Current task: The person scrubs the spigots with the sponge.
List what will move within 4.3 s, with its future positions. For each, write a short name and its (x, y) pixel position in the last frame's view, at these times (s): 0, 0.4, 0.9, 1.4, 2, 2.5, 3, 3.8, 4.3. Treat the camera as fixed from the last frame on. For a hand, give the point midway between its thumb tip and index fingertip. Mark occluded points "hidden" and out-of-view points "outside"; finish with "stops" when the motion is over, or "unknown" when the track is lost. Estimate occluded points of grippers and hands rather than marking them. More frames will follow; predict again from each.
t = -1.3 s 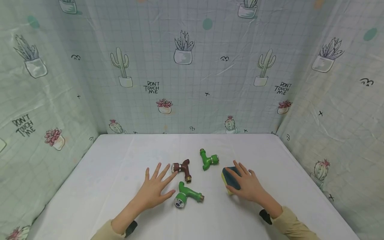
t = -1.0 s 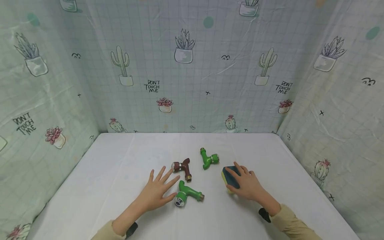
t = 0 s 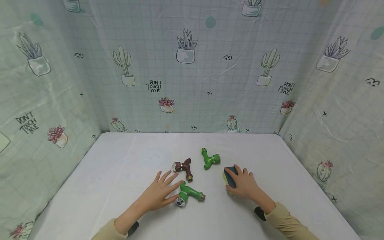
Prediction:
green spigot: (188, 191) (188, 191) (188, 191) (188, 191) (188, 192) (188, 190) (186, 187) (186, 174) (189, 174)
blue and yellow sponge: (232, 179) (232, 179) (236, 180) (236, 181) (237, 181) (236, 180) (234, 181) (229, 179) (222, 173)
left hand: (179, 190) (180, 191) (184, 197) (188, 200) (187, 201) (187, 202) (184, 199) (182, 180) (183, 177)
right hand: (225, 178) (226, 178) (231, 180) (231, 182) (231, 183) (230, 182) (229, 182) (224, 181) (217, 178)

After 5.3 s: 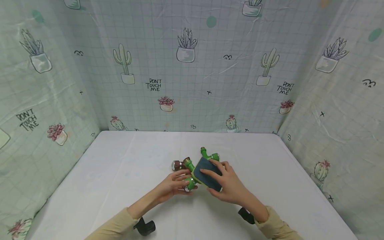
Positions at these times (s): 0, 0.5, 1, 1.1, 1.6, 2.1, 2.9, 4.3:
green spigot: (193, 175) (196, 181) (195, 179) (194, 177) (190, 173) (190, 173) (196, 183) (192, 171)
left hand: (188, 176) (192, 179) (190, 178) (189, 176) (180, 171) (177, 163) (187, 170) (184, 167)

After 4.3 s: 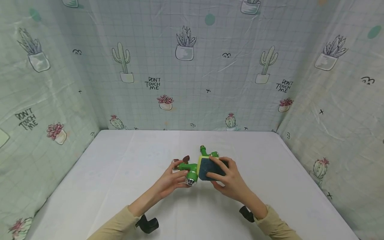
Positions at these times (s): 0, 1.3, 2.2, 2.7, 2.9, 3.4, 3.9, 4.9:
green spigot: (191, 170) (191, 167) (197, 172) (195, 179) (195, 180) (194, 176) stops
blue and yellow sponge: (211, 169) (220, 168) (220, 167) (212, 167) (213, 168) (217, 170) (220, 171) (210, 170)
left hand: (183, 166) (184, 168) (190, 174) (197, 179) (196, 181) (193, 178) stops
right hand: (208, 180) (216, 179) (216, 176) (209, 177) (209, 177) (213, 178) (216, 179) (206, 180)

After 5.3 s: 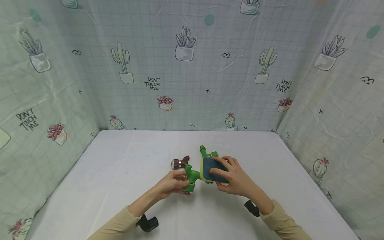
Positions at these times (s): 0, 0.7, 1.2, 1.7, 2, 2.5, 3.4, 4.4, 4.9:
green spigot: (193, 177) (192, 177) (192, 174) (191, 167) (194, 167) (193, 167) (191, 167) (191, 169) (193, 171)
left hand: (190, 179) (192, 180) (191, 177) (189, 171) (192, 170) (191, 170) (188, 170) (191, 176) (189, 175)
right hand: (211, 178) (205, 171) (206, 172) (213, 172) (209, 172) (208, 175) (220, 171) (216, 173) (214, 174)

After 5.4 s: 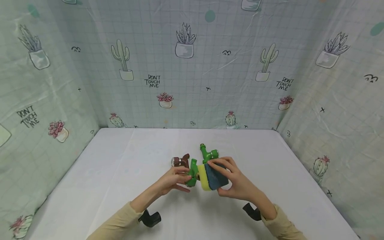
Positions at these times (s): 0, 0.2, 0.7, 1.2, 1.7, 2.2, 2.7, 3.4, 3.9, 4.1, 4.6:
blue and yellow sponge: (213, 176) (213, 175) (215, 175) (211, 175) (210, 173) (214, 167) (210, 171) (215, 167) (214, 170) (215, 170) (220, 168)
right hand: (212, 176) (211, 175) (212, 176) (209, 177) (206, 175) (211, 169) (207, 173) (211, 168) (210, 171) (211, 171) (216, 169)

